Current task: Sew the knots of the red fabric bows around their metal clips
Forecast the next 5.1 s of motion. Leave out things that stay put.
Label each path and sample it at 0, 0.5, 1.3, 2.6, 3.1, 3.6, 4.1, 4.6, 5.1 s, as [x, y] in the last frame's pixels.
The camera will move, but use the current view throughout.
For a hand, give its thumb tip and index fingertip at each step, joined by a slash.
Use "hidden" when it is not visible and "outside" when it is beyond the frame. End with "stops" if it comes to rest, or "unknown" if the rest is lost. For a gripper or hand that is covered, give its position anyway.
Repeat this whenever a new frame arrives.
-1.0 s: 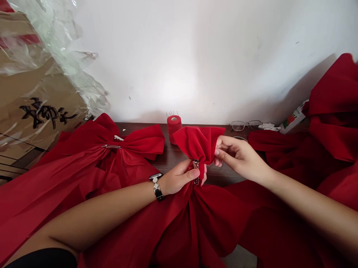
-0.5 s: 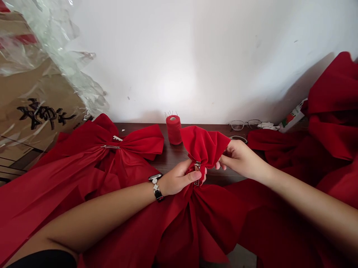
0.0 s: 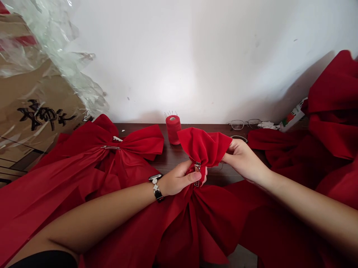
left hand: [202, 173]/[203, 178] [202, 173]/[202, 178] [200, 171]/[204, 178] [201, 174]/[203, 182] [200, 172]/[201, 179] [203, 174]/[201, 185] [204, 176]/[202, 186] [204, 179]/[206, 192] [203, 176]/[205, 190]
right hand: [207, 155]/[205, 157] [211, 164]/[207, 166] [210, 159]/[215, 165] [213, 160]/[209, 169] [217, 163]/[217, 173] [215, 162]/[215, 171] [208, 163]/[212, 170] [207, 169]/[213, 175] [208, 164]/[212, 173]

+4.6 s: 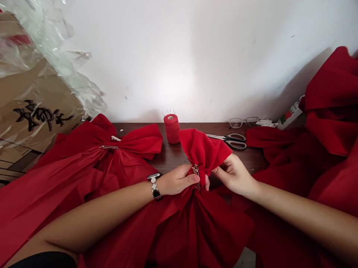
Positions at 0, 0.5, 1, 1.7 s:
left hand: [201, 177]/[204, 190] [201, 174]/[203, 189] [203, 176]/[199, 187] [205, 176]/[195, 181]
right hand: [205, 168]/[210, 174] [206, 163]/[210, 171] [210, 166]/[211, 174] [214, 167]/[211, 175]

